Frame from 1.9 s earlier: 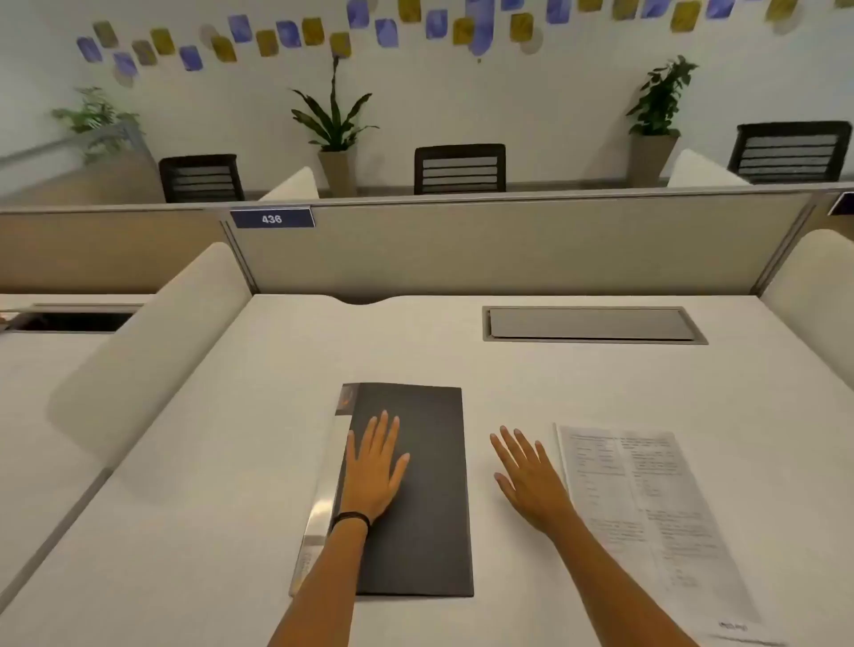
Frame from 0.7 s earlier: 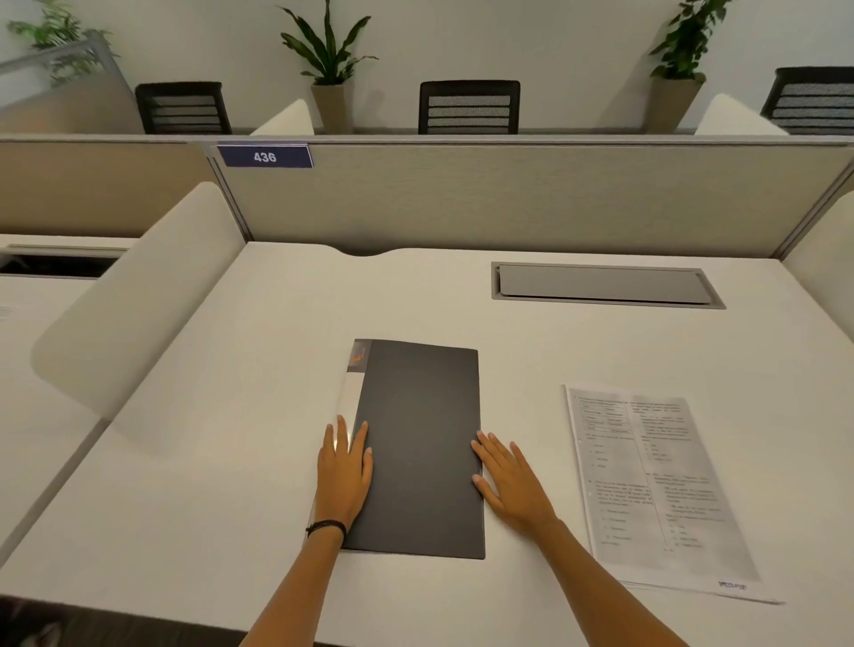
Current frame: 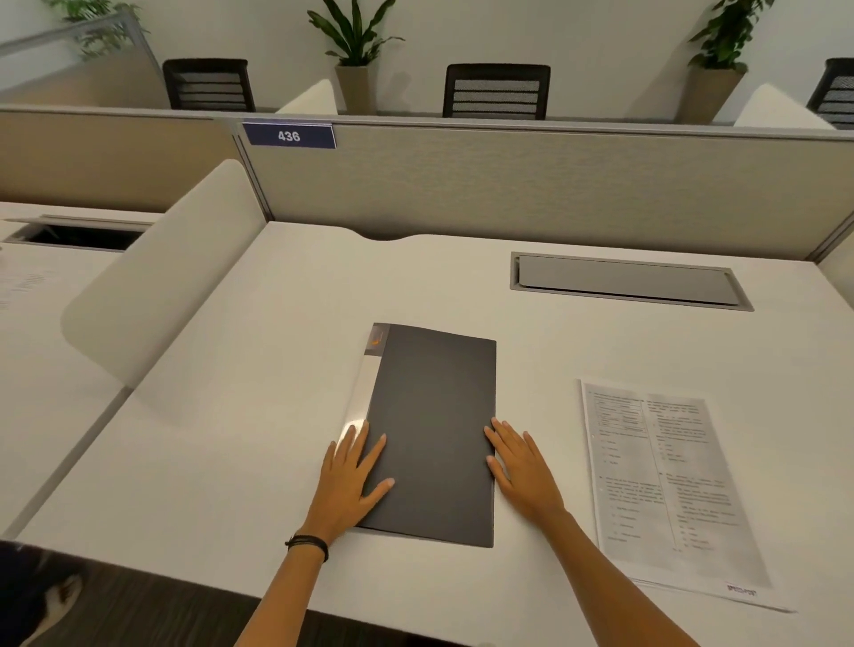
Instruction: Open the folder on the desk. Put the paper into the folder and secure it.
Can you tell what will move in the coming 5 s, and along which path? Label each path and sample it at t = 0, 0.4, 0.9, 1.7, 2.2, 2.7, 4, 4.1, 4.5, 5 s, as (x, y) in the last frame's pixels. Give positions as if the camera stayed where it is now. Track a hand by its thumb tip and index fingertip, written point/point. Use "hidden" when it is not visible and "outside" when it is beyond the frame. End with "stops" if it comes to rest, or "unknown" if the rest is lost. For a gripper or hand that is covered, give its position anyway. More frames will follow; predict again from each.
dark gray clip folder: (422, 432) (423, 433) (420, 429) (399, 442) (384, 437) (383, 430) stops
left hand: (392, 474)/(376, 429) (403, 535)/(379, 454) (350, 505)/(349, 455) (319, 505)/(332, 538) (230, 498)/(170, 503) (293, 463)/(287, 432) (394, 426)/(349, 391) stops
right hand: (491, 456)/(488, 424) (495, 453)/(490, 424) (511, 445)/(513, 417) (433, 448)/(436, 414) (432, 447)/(431, 417) (407, 420)/(420, 390) (381, 445)/(412, 384) stops

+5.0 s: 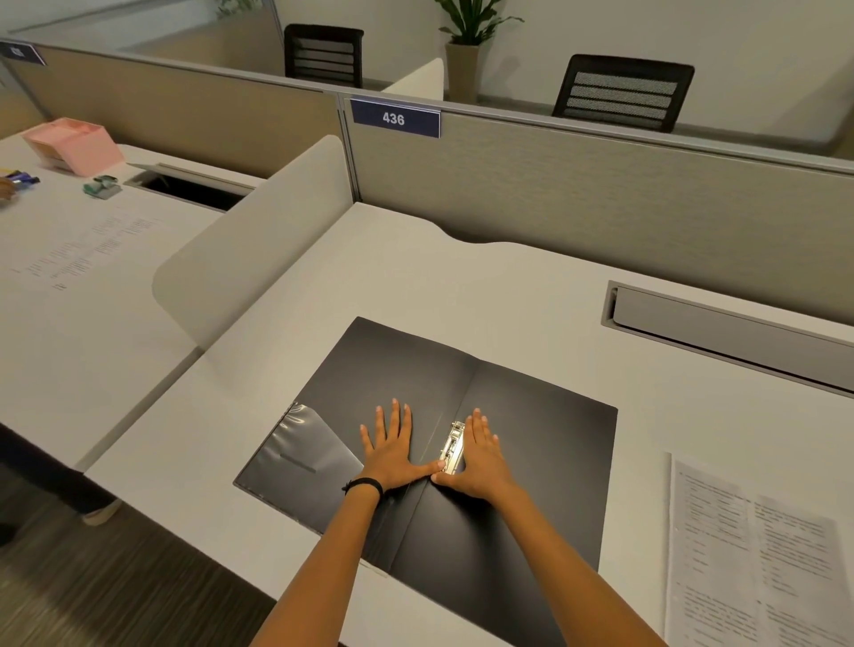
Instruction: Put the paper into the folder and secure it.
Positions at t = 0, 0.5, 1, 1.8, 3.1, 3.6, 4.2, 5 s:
stack of printed paper: (758, 563) (758, 563) (758, 563) (758, 563) (758, 563) (763, 621) (760, 624) (644, 533)
left hand: (453, 462)/(406, 405) (440, 469)/(405, 405) (443, 443)/(407, 403) (457, 425)/(421, 386) (698, 541)/(679, 502) (705, 538)/(697, 524) (714, 593)/(702, 554) (599, 519)/(592, 480)
right hand: (427, 473)/(471, 411) (428, 473)/(471, 412) (440, 448)/(468, 414) (478, 438)/(469, 419) (747, 598)/(771, 566) (739, 594)/(766, 563) (742, 597)/(768, 565) (752, 558)/(748, 544)

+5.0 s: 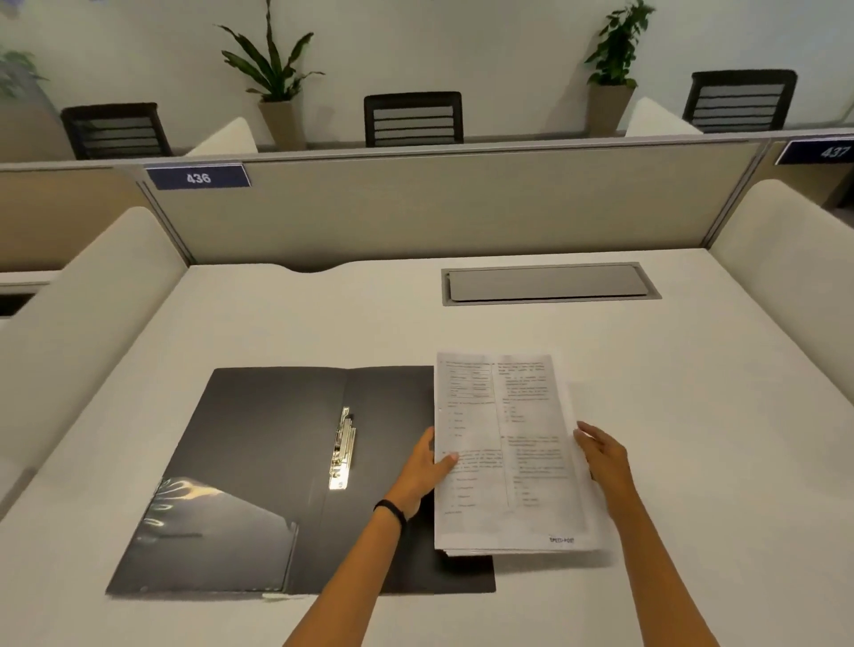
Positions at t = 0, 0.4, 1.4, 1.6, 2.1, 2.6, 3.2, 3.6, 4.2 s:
stack of printed paper: (507, 451) (437, 462) (401, 467) (400, 463) stops
left hand: (465, 453)/(455, 426) (391, 461)/(388, 450) (341, 509)/(342, 508) (343, 506)/(335, 498) (350, 487)/(341, 489) (362, 485)/(357, 475) (366, 554)/(344, 476) stops
right hand: (576, 433)/(573, 425) (485, 455)/(496, 437) (453, 458)/(466, 440) (450, 455)/(463, 436) (462, 455)/(476, 440) (466, 451)/(467, 456) (456, 454)/(462, 452) (465, 446)/(470, 438) (420, 390)/(422, 372)

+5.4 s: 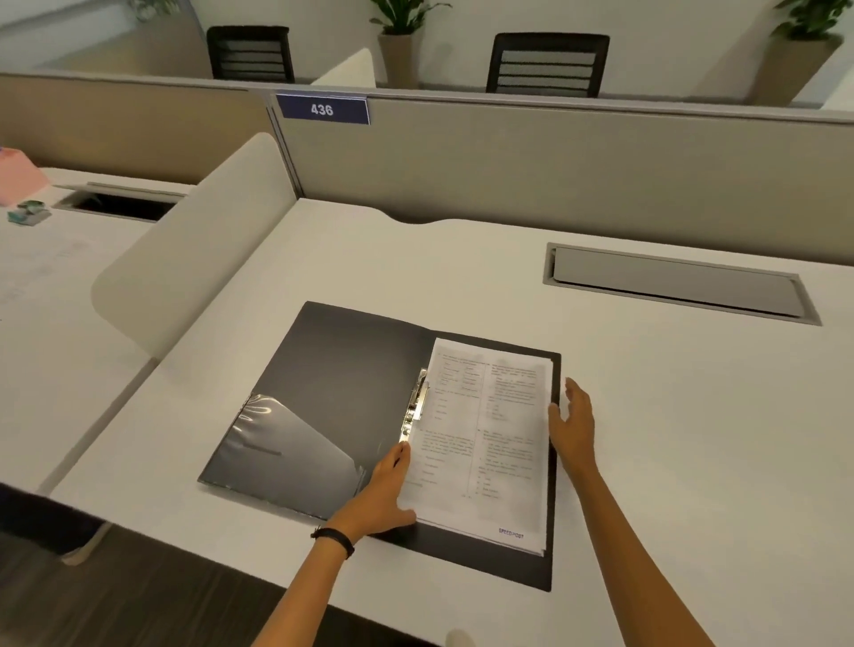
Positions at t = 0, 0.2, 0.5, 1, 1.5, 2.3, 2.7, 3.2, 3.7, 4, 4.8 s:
left hand: (427, 509)/(414, 441) (427, 501)/(419, 446) (419, 475)/(417, 445) (423, 499)/(418, 451) (415, 522)/(411, 455) (414, 507)/(408, 451) (411, 500)/(409, 454) (411, 512)/(407, 459) (414, 513)/(404, 458) (410, 516)/(404, 466) (410, 490)/(405, 461)
right hand: (548, 403)/(566, 381) (536, 431)/(550, 408) (535, 451)/(548, 427) (519, 472)/(541, 440) (504, 543)/(515, 461) (499, 528)/(526, 453) (532, 483)/(563, 450) (528, 485)/(557, 451) (508, 540)/(523, 466) (505, 538)/(520, 465) (521, 497)/(548, 462)

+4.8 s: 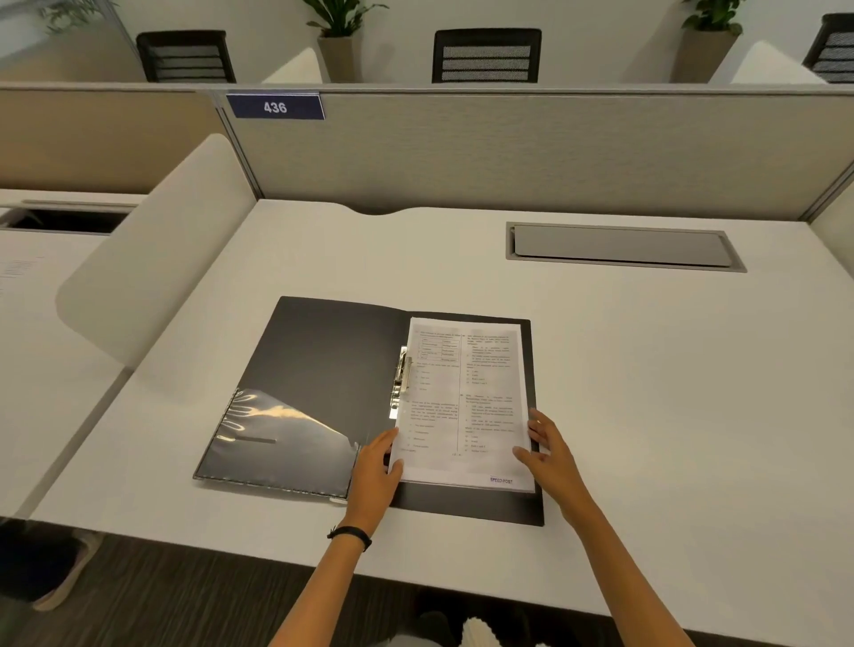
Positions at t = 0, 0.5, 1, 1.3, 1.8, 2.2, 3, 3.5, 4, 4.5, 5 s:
left hand: (406, 456)/(397, 431) (400, 453)/(394, 429) (391, 438)/(388, 424) (383, 408)/(381, 396) (398, 354)/(395, 343) (405, 348)/(405, 347) (386, 372)/(388, 373) (388, 377)/(381, 366) (394, 375)/(382, 369) (390, 386)/(369, 365) (391, 405)/(357, 359)
right hand: (508, 446)/(529, 413) (524, 431)/(538, 412) (524, 414)/(537, 398) (479, 399)/(487, 372) (444, 402)/(450, 374) stops

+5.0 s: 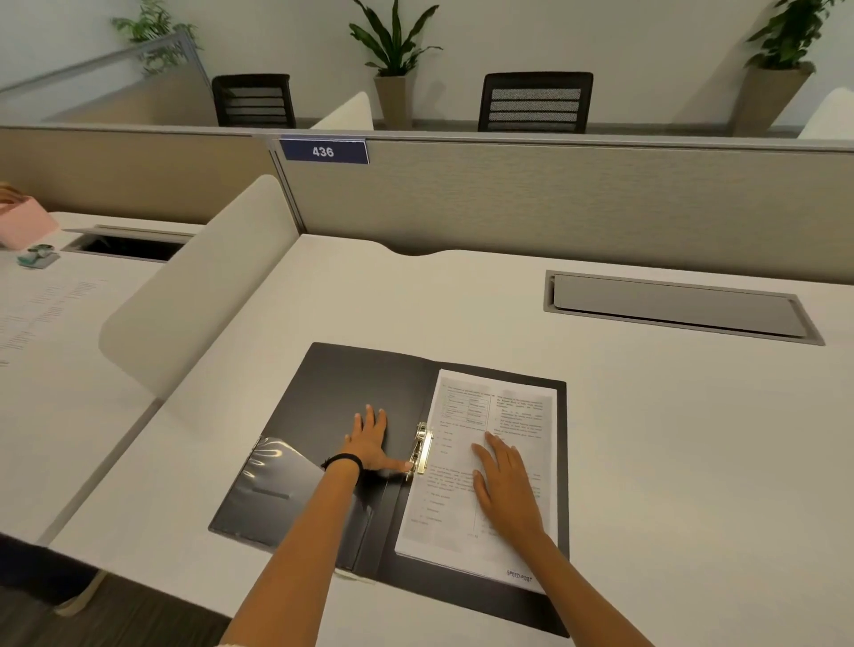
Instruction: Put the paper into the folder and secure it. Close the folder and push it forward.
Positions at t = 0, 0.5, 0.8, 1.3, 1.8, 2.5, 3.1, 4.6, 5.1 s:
dark gray clip folder: (402, 464) (402, 464) (402, 464) (402, 464) (402, 464) (400, 462) (400, 467) (488, 489) (489, 487)
left hand: (409, 466)/(379, 410) (413, 467)/(381, 409) (414, 468)/(383, 411) (417, 470)/(383, 413) (417, 471)/(382, 413) (262, 475)/(244, 464) (236, 440)/(234, 428) (441, 485)/(434, 447) (443, 484)/(431, 446)
right hand: (469, 471)/(475, 441) (469, 471)/(475, 442) (469, 471)/(475, 442) (469, 471)/(475, 442) (470, 472)/(474, 439) (529, 491)/(536, 456) (530, 499)/(534, 470) (543, 507)/(552, 476) (541, 512)/(547, 478)

